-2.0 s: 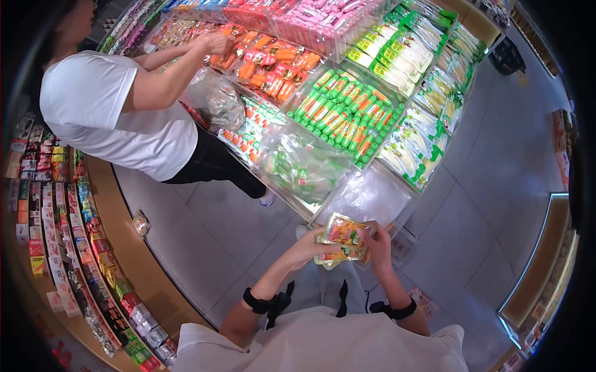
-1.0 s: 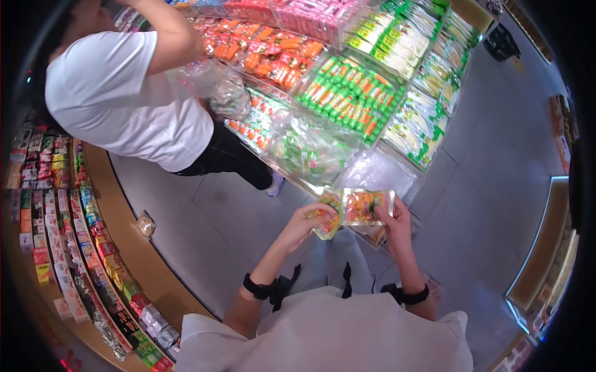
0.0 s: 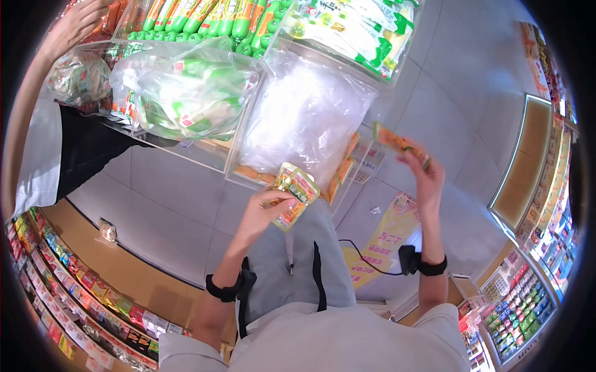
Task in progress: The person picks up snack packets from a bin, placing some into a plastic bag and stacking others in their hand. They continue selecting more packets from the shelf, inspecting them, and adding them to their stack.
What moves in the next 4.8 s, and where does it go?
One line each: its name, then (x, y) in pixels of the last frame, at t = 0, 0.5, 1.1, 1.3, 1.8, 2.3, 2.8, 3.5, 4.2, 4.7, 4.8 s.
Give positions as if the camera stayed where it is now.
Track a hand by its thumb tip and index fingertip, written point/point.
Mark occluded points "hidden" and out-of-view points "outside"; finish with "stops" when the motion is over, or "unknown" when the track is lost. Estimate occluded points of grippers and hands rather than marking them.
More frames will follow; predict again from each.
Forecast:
orange snack packet: (400, 144) (359, 139) (357, 142) (357, 144) (356, 145) (359, 136) stops
orange snack packet: hidden hidden hidden hidden hidden hidden (345, 176) (374, 113) (369, 118) (373, 107) (373, 106)
orange snack packet: hidden hidden hidden hidden hidden hidden hidden (355, 165) (366, 171) stops
orange snack packet: (292, 195) (336, 182) (351, 189) (354, 190) (353, 190) (340, 176) (331, 181) (350, 169) (362, 176) stops
left hand: (293, 204)/(295, 200) (338, 183)/(336, 155) (352, 196)/(355, 168) (354, 196)/(358, 168) (353, 196)/(355, 167) (341, 183)/(339, 157) (325, 160)/(332, 157) (355, 165)/(361, 148) (363, 173)/(370, 156) stops
right hand: (405, 156)/(405, 139) (380, 126)/(370, 129) (371, 136)/(367, 129) (368, 137)/(366, 132) (365, 139)/(362, 134) (357, 115)/(360, 113) (363, 168)/(358, 162) (403, 108)/(393, 101) (384, 111)/(376, 111) (372, 138)/(379, 125) (372, 136)/(378, 120)

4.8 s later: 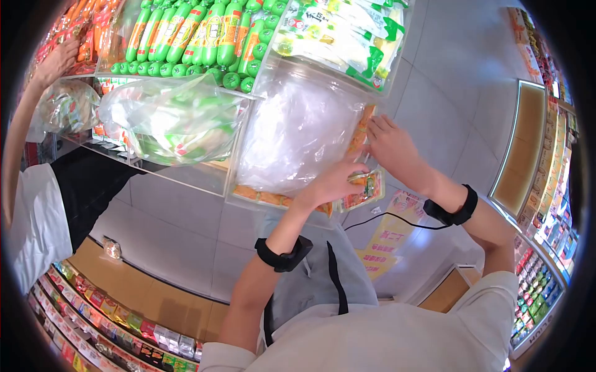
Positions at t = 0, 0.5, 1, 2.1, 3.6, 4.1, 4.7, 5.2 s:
orange snack packet: (364, 190) (356, 182) (345, 230) (255, 171) stops
orange snack packet: (360, 193) (351, 185) (333, 242) (209, 214) (262, 194) (276, 218) (275, 174) (273, 173)
left hand: (361, 191)/(365, 174) (352, 184)/(350, 169) (332, 226)/(332, 216) (195, 221)/(198, 217) (254, 209)/(253, 193) (257, 226)/(261, 215) (245, 219)/(246, 214) (212, 231)/(214, 227)
right hand: (367, 149)/(372, 133) (377, 149)/(374, 134) (353, 228)/(349, 220) (255, 180)/(262, 184) (302, 196)/(291, 200) (291, 228)/(284, 211) (284, 176)/(282, 172) (279, 202)/(284, 201)

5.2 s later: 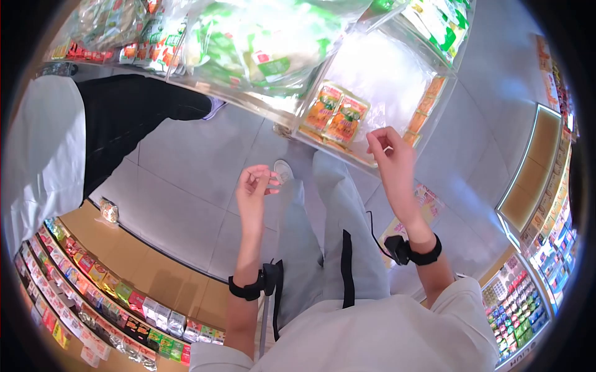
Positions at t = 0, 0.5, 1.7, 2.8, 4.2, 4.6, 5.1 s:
stack of orange snack packets: hidden hidden hidden (262, 158) (295, 209) (260, 205) (242, 181)
left hand: (267, 171)/(268, 168) (260, 171)/(262, 170) (274, 148)/(275, 147) (262, 149)/(261, 142) (275, 195)/(301, 183) (257, 201)/(259, 185) (238, 178)/(236, 169)
right hand: (370, 139)/(373, 140) (315, 139)/(314, 138) (306, 123)/(311, 122) (301, 118)/(303, 112) (303, 234)/(304, 232) (287, 206)/(289, 201) (293, 160)/(296, 154)

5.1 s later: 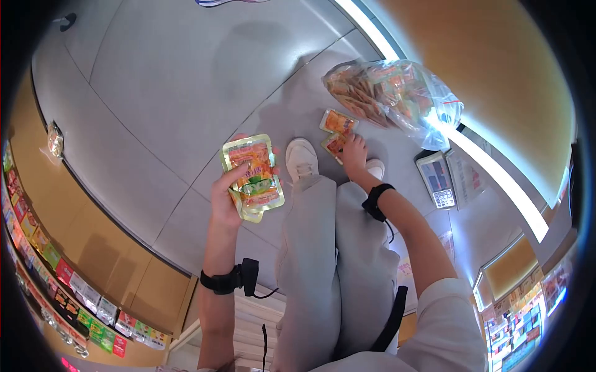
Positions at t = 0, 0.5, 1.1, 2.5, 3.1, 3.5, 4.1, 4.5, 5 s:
orange snack packet: (337, 147) (332, 131) outside hidden hidden hidden hidden hidden hidden
orange snack packet: (338, 123) (329, 123) (450, 335) hidden hidden hidden hidden hidden hidden
right hand: (339, 149)/(350, 141) (333, 135)/(336, 129) (456, 365)/(460, 361) unknown

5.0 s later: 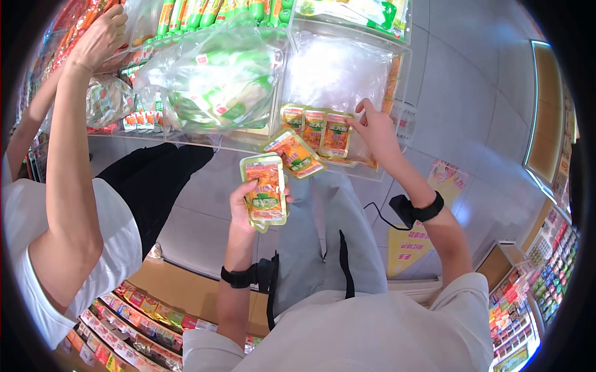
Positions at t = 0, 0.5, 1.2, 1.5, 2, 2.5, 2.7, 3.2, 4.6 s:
orange snack packet: (294, 154) (345, 182) (354, 134) (356, 139) stops
stack of orange snack packets: (264, 191) (301, 197) (295, 193) (296, 189) (321, 186) (308, 186) (315, 183) (326, 180) (246, 186)
left hand: (254, 182)/(277, 165) (295, 187)/(317, 182) (288, 184)/(307, 170) (290, 178)/(307, 166) (324, 181)/(330, 167) (312, 169)/(316, 162) (329, 177)/(327, 158) (336, 187)/(334, 169) (250, 187)/(248, 172)
right hand: (353, 122)/(361, 113) (343, 179)/(342, 166) (358, 122)/(354, 114) (366, 128)/(363, 123) (337, 160)/(346, 160) (344, 165)/(343, 155) (339, 162)/(344, 151) (363, 152)/(359, 152) (307, 124)/(312, 122)

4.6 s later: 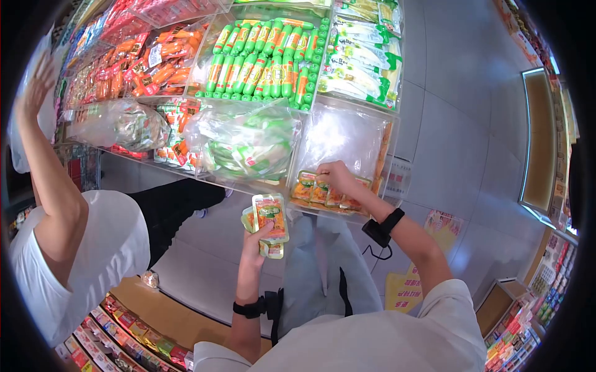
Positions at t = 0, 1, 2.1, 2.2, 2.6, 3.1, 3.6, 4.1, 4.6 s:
orange snack packet: (304, 186) (304, 186) (304, 186) (304, 186) (304, 186) (304, 186) (312, 170) (327, 133) (321, 123)
orange snack packet: (320, 190) (320, 190) (320, 190) (320, 190) (320, 190) (320, 188) (329, 172) (338, 131) (328, 123)
stack of orange snack packets: (267, 223) (293, 224) (324, 200) (326, 199) (302, 222) (271, 236) (275, 233) (278, 230) (286, 223)
left hand: (271, 224)/(269, 213) (298, 226)/(298, 214) (325, 209)/(321, 200) (322, 209)/(318, 200) (306, 216)/(301, 202) (272, 229)/(268, 217) (278, 227)/(275, 214) (281, 224)/(279, 213) (289, 217)/(286, 206)
right hand: (316, 180)/(320, 178) (318, 220)/(316, 214) (338, 204)/(339, 187) (343, 203)/(342, 187) (320, 221)/(319, 222) (321, 177)/(322, 169) (329, 161)/(327, 157) (339, 146)/(340, 123) (329, 139)/(323, 121)

